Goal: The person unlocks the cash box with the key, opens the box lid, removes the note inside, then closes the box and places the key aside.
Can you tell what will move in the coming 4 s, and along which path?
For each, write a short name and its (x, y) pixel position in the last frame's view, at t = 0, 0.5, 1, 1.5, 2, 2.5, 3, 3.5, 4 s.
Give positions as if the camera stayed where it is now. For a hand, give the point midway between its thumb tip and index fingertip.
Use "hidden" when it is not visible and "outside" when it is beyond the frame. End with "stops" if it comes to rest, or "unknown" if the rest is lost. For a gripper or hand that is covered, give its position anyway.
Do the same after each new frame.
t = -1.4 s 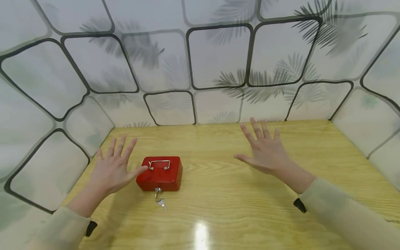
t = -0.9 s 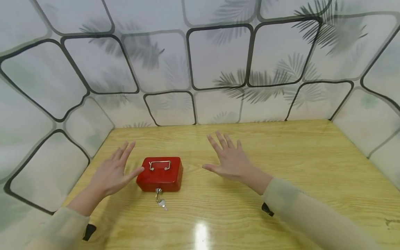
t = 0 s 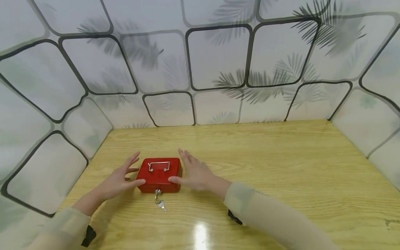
red metal cash box: (159, 175) (158, 175) (158, 175) (158, 175) (160, 174) (173, 170) (189, 166) (205, 162) (218, 158)
silver keys on a ring: (160, 201) (160, 201) (160, 201) (160, 201) (161, 201) (173, 198) (190, 192) (207, 185) (220, 181)
left hand: (143, 165) (146, 170) (147, 173) (147, 173) (149, 173) (162, 169) (178, 164) (193, 161) (206, 156)
right hand: (174, 162) (172, 168) (172, 171) (173, 171) (174, 171) (187, 167) (202, 163) (217, 158) (230, 154)

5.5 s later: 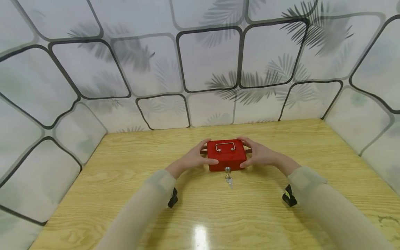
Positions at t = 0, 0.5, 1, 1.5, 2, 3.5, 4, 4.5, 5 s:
right hand: (238, 151) (239, 149) (243, 156) (231, 174) (226, 175) (227, 175) (227, 175) (230, 175) (248, 162)

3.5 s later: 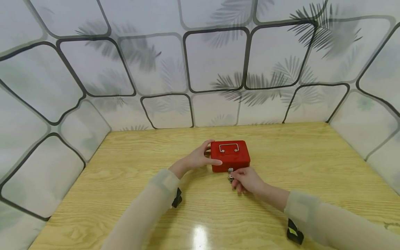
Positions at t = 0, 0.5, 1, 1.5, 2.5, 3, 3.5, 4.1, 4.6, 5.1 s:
right hand: (230, 176) (230, 176) (233, 176) (252, 164) (240, 153) (239, 154) (239, 154) (239, 153) (239, 151) (239, 146)

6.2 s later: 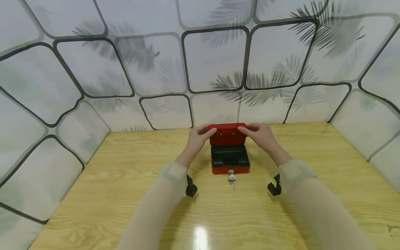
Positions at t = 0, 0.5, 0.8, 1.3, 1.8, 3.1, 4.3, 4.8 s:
left hand: (214, 127) (213, 124) (214, 124) (207, 129) (204, 146) (214, 156) unknown
right hand: (242, 127) (240, 126) (240, 126) (249, 127) (253, 138) (228, 157) (226, 160) (229, 154)

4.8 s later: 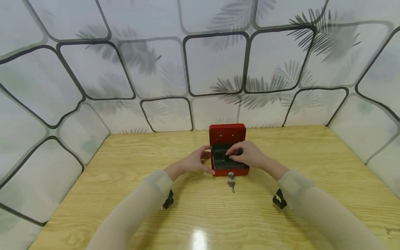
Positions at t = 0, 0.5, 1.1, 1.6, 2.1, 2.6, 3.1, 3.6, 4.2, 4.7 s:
black plastic coin tray: (229, 156) (247, 151) (271, 148) (271, 142) stops
right hand: (228, 156) (246, 153) (269, 150) (268, 144) (266, 143) (266, 143) (263, 138) (245, 152) (228, 159) (226, 158)

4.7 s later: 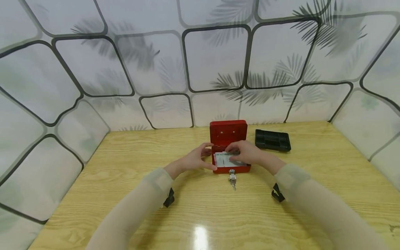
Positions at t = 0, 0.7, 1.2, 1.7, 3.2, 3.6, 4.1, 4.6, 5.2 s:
pale blue folded banknote: (233, 159) (232, 160) (233, 159) (234, 159) (266, 152) (276, 159) (273, 164) stops
right hand: (227, 156) (227, 158) (227, 154) (227, 155) (257, 140) (267, 148) (264, 155) stops

